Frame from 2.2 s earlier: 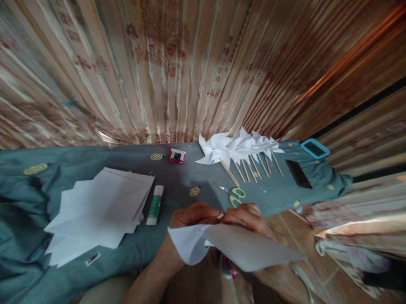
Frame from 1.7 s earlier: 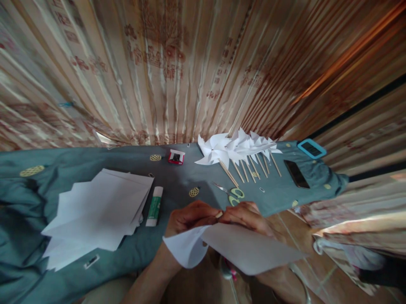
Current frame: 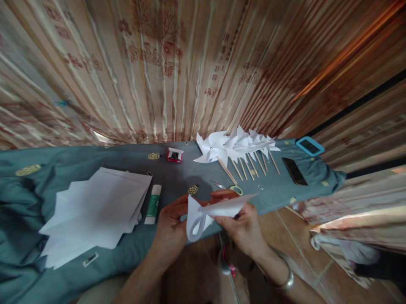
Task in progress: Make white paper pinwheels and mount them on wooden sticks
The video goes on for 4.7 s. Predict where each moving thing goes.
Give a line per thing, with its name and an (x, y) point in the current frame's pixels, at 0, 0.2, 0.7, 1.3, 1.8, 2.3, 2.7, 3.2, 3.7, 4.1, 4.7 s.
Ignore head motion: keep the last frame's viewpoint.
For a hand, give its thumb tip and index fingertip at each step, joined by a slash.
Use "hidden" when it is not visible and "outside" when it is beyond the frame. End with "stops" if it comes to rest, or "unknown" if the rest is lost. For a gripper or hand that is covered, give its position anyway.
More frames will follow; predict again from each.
white paper pinwheel: (206, 212) (203, 205) (200, 208) (201, 213) (198, 213) (197, 210) (199, 212) (198, 213) (198, 217) (198, 219) (198, 221)
wooden stick: hidden hidden hidden hidden hidden hidden hidden hidden (135, 268) (135, 269) (142, 263)
left hand: (209, 210)/(209, 217) (204, 208)/(206, 218) (200, 211)/(202, 216) (202, 212)/(201, 212) (200, 215)/(199, 212) (199, 213)/(198, 212) (192, 218)/(188, 232) (190, 217)/(193, 227) (186, 224)/(191, 232) (183, 226)/(191, 232) (184, 228)/(189, 233)
right hand: (210, 211)/(210, 201) (206, 206)/(205, 198) (203, 208)/(201, 204) (203, 212)/(202, 206) (201, 213)/(201, 211) (201, 209)/(197, 206) (202, 210)/(197, 205) (202, 209)/(196, 209) (201, 213)/(195, 213) (200, 213)/(195, 216) (201, 213)/(197, 218)

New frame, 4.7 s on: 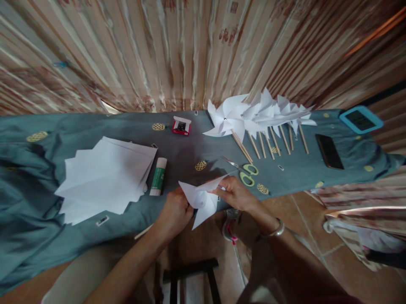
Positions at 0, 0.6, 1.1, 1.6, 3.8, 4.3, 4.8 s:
white paper pinwheel: (204, 197) (204, 197) (204, 197) (202, 192) (197, 207) (193, 213) (196, 208)
wooden stick: (147, 230) (148, 229) (147, 231) (142, 231) (200, 169) stops
left hand: (188, 202)/(194, 207) (188, 201)/(196, 202) (187, 200)/(194, 203) (188, 194)/(193, 200) (205, 171)/(199, 177) (203, 175)/(203, 170) (204, 173)/(203, 169)
right hand: (207, 189)/(203, 193) (206, 189)/(204, 194) (207, 188)/(201, 190) (207, 186)/(201, 178) (219, 203)/(202, 186) (218, 208)/(198, 189) (219, 206)/(203, 189)

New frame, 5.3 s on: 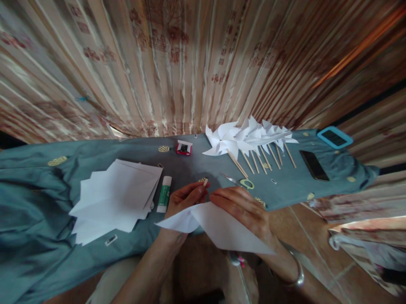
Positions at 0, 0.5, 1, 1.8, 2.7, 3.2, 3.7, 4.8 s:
white paper pinwheel: (206, 215) (212, 215) (210, 216) (210, 216) (210, 217) (211, 216) (212, 216) (229, 237)
wooden stick: (205, 183) (213, 191) (216, 195) (215, 197) (215, 197) (215, 197) (216, 198) (171, 231)
left hand: (208, 189)/(205, 184) (213, 196)/(214, 195) (214, 201)/(217, 195) (214, 201)/(217, 199) (214, 201)/(216, 198) (215, 202)/(218, 199) (215, 202)/(218, 201) (223, 224)/(236, 214)
right hand: (223, 213)/(209, 200) (229, 215)/(215, 197) (228, 214)/(217, 201) (225, 213)/(217, 200) (226, 215)/(216, 201) (229, 215)/(218, 200) (227, 215)/(218, 202) (238, 231)/(226, 220)

